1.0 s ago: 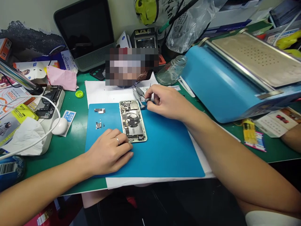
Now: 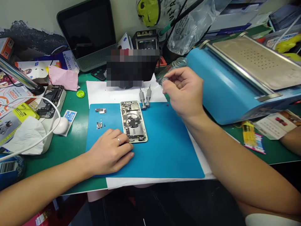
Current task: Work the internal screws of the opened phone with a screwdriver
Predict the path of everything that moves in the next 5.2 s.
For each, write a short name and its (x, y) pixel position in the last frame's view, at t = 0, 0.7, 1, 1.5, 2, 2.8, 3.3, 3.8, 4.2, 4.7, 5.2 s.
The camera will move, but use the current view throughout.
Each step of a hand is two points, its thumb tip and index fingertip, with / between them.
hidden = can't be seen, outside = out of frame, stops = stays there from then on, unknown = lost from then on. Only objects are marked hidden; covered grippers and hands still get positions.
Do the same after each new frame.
dark precision screwdriver: (164, 81) (163, 89) (161, 92) (162, 90) (146, 105) (144, 108) (140, 110) (145, 100) (151, 104) (151, 103) (144, 106)
opened white phone: (134, 122) (134, 122) (134, 122) (134, 122) (134, 122) (128, 121) (127, 118) stops
left hand: (133, 153)/(132, 150) (133, 153)/(133, 149) (133, 154)/(135, 146) (133, 154)/(135, 145) (133, 154)/(135, 145) (134, 154)/(132, 148) (132, 151)/(131, 142) (133, 152)/(132, 141) (133, 152)/(133, 139) stops
right hand: (163, 83)/(164, 79) (172, 75)/(170, 77) (165, 78)/(168, 80) (154, 86)/(159, 81) (140, 108)/(141, 110) (135, 111)/(138, 115) (134, 114)/(132, 111) (144, 106)/(138, 95) (148, 107)/(147, 98) (141, 112)/(151, 88) (137, 115)/(145, 97)

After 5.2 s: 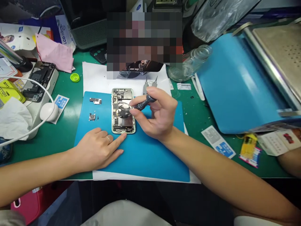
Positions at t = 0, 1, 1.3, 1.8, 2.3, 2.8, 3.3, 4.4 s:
dark precision screwdriver: (143, 104) (142, 106) (141, 107) (143, 106) (143, 106) (138, 112) (130, 119) (129, 119)
right hand: (133, 112)/(146, 93) (132, 114)/(144, 95) (130, 115)/(146, 94) (132, 113)/(147, 93) (133, 114)/(151, 93) (130, 119)/(141, 102) (125, 126)/(130, 113) (124, 127)/(128, 111)

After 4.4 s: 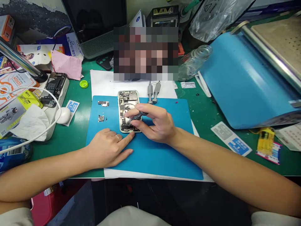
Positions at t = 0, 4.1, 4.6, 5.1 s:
dark precision screwdriver: (137, 116) hidden hidden (276, 143)

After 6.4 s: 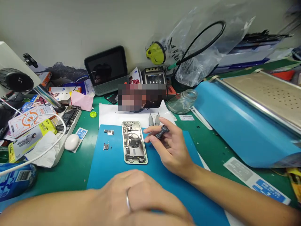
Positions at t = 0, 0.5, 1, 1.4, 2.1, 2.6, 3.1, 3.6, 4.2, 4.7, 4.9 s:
dark precision screwdriver: (160, 133) (161, 134) (161, 132) (143, 149) (146, 142) (148, 141) (145, 144) stops
right hand: (153, 139)/(159, 120) (152, 138)/(159, 119) (154, 138)/(160, 117) (141, 155)/(143, 138) (142, 149)/(147, 132) (144, 148)/(153, 129) (141, 151)/(147, 135) (140, 152)/(144, 138) (140, 153)/(144, 136) (140, 151)/(142, 137) (141, 150)/(142, 134)

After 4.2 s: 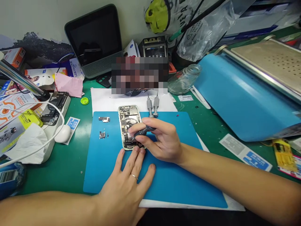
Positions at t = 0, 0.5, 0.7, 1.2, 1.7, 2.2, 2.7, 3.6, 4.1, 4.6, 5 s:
dark precision screwdriver: (142, 131) (140, 130) (141, 129) (141, 132) (140, 133) (139, 134) (139, 133) (141, 135) (140, 137) (138, 139) (138, 139)
right hand: (137, 139)/(143, 120) (138, 137)/(142, 120) (138, 136)/(141, 118) (138, 139)/(141, 123) (138, 139)/(142, 125) (138, 140)/(141, 125) (138, 140)/(140, 125) (138, 140)/(141, 126) (137, 141)/(136, 131) (136, 144)/(134, 137) (137, 144)/(134, 136)

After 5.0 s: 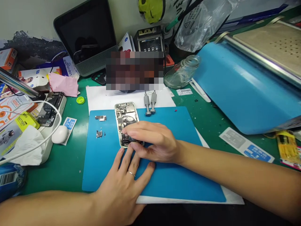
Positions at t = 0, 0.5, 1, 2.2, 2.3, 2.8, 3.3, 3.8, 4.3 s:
dark precision screwdriver: (133, 138) (132, 136) (133, 135) (132, 133) (132, 133) (133, 134) (136, 131) (134, 135) (134, 134)
right hand: (132, 144)/(127, 136) (131, 143)/(130, 134) (134, 139)/(131, 131) (133, 139)/(133, 123) (136, 137)/(133, 121) (134, 140)/(133, 124) (134, 137)/(136, 120) (133, 143)/(135, 127) (132, 142)/(133, 124)

